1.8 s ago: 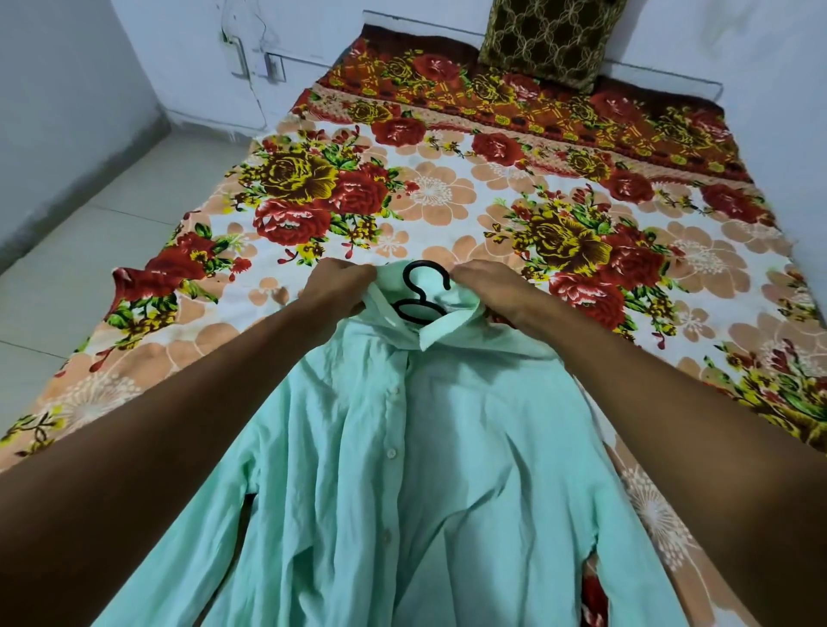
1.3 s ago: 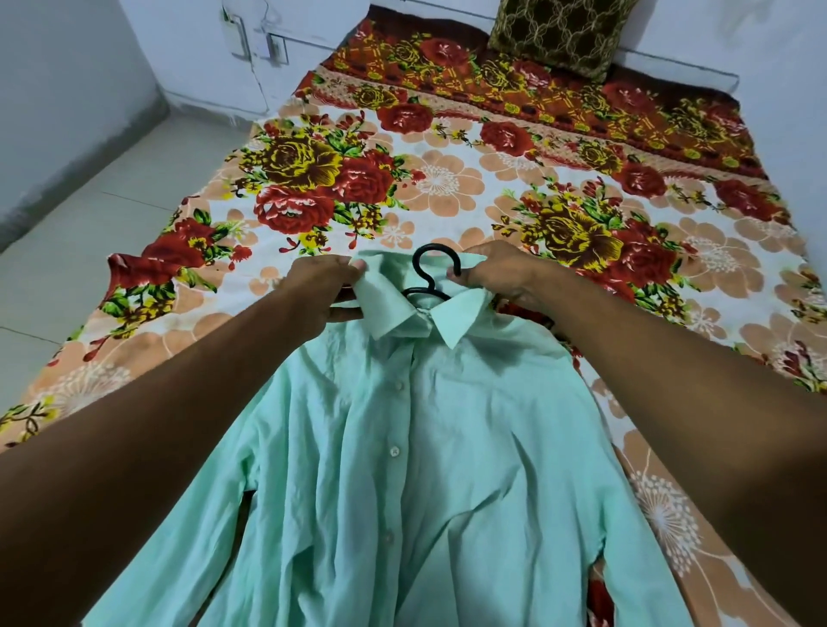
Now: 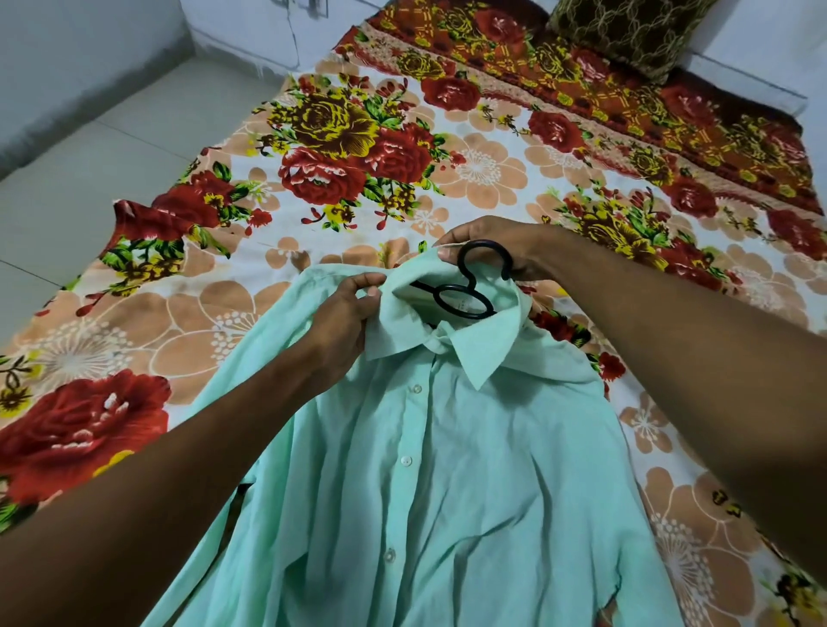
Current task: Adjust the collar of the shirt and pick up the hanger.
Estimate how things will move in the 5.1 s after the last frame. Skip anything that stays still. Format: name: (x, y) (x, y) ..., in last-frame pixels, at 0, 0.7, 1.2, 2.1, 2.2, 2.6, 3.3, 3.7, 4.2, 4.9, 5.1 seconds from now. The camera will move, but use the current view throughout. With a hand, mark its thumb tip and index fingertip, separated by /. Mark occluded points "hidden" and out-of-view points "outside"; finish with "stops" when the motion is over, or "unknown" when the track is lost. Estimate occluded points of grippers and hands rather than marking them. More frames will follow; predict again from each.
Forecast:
left hand: (378, 292)/(386, 283) (422, 289)/(424, 263) (461, 262)/(453, 284) (446, 252)/(453, 256) (449, 245)/(452, 254) (453, 243)/(447, 256) (455, 249)/(432, 275) (450, 250)/(460, 254) (427, 264)/(433, 256) (410, 304)/(439, 276) (403, 287)/(415, 265)
right hand: (438, 256)/(434, 262) (503, 288)/(524, 301) (519, 287)/(505, 294) (530, 328)/(517, 313) (536, 331)/(523, 311) (525, 340)/(519, 322) (513, 288)/(502, 271) (470, 292)/(485, 275) (518, 281)/(515, 271) (534, 348)/(502, 314) (524, 315)/(536, 307)

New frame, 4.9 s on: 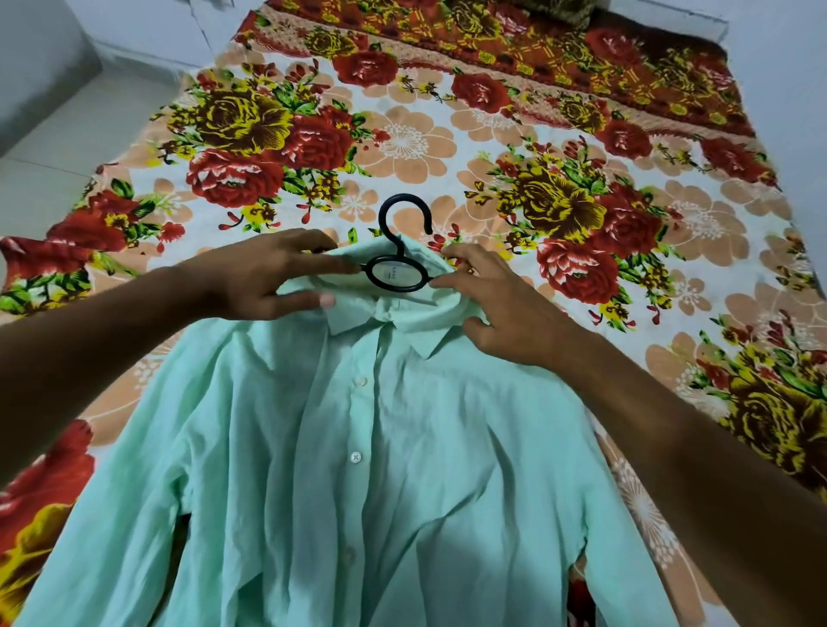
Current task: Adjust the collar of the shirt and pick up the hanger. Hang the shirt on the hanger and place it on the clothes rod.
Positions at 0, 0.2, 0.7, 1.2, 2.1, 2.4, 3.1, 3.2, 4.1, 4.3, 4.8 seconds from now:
left hand: (332, 296)/(361, 262) (323, 280)/(335, 254) (328, 286)/(334, 230) (309, 267)/(317, 236) unknown
right hand: (470, 319)/(435, 290) (456, 287)/(468, 277) (438, 306)/(448, 247) (455, 299)/(464, 254) unknown

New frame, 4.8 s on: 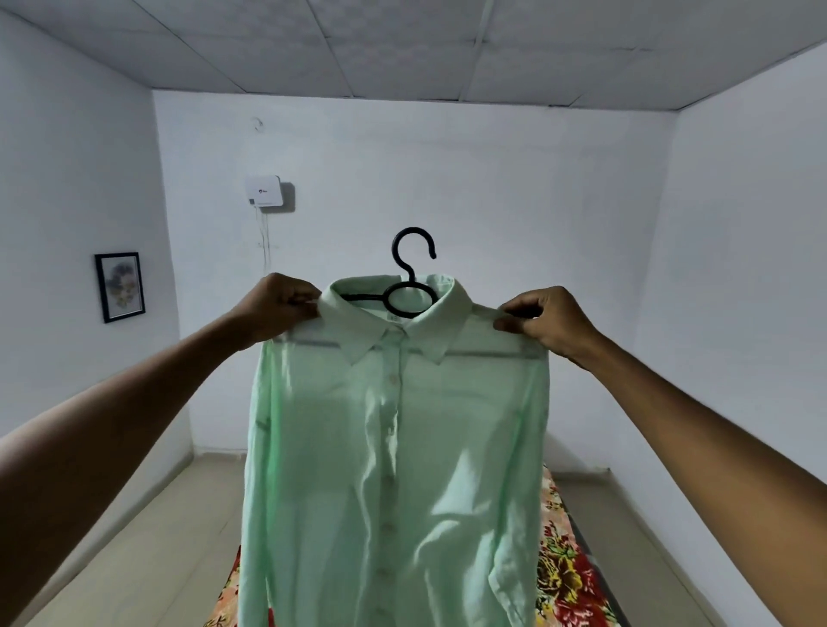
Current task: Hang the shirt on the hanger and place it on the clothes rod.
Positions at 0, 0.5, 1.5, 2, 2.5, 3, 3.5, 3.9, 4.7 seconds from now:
mint green button-up shirt: (394, 463) (405, 455) (391, 447) (413, 449) (405, 454) (320, 517) hidden hidden hidden
black plastic hanger: (411, 287) (407, 281) (410, 284) (423, 294) (414, 297) (283, 317) hidden hidden hidden
left hand: (313, 311)/(319, 314) (319, 306)/(327, 312) (331, 305)/(328, 310) (360, 326)/(354, 314) (359, 316)/(335, 319) (212, 354)/(189, 352) unknown
right hand: (496, 325)/(498, 314) (519, 330)/(512, 317) (455, 318)/(459, 278) (469, 310)/(467, 314) (454, 314)/(452, 307) (335, 327)/(338, 328) unknown

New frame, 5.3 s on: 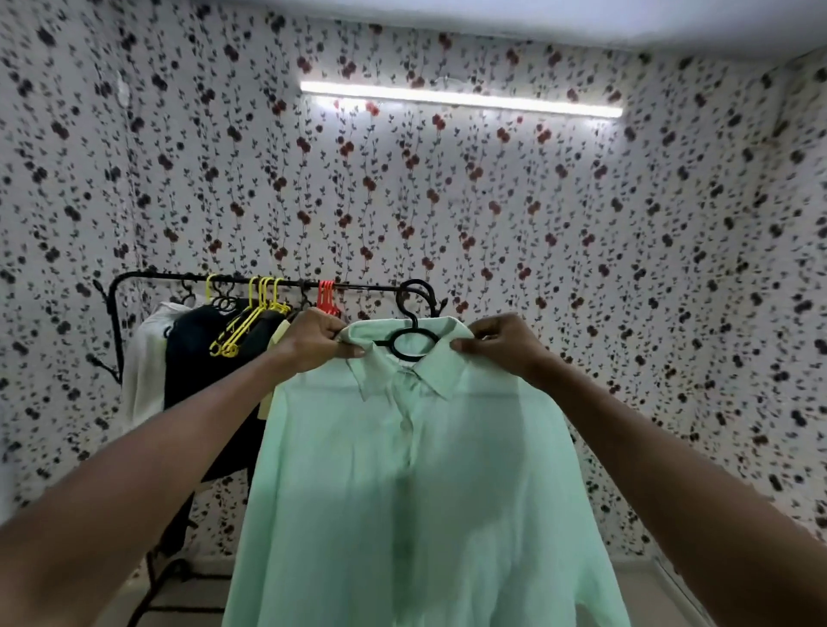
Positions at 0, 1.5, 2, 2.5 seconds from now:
mint green button-up shirt: (413, 489) (400, 375) (392, 359) (398, 371)
black plastic hanger: (413, 332) (393, 310) (386, 296) (389, 304)
left hand: (368, 355)/(352, 349) (364, 305)/(368, 279) (360, 302)/(369, 278) (364, 312)/(367, 280)
right hand: (454, 346)/(460, 345) (409, 312)/(408, 313) (405, 301)/(401, 300) (405, 309)/(404, 310)

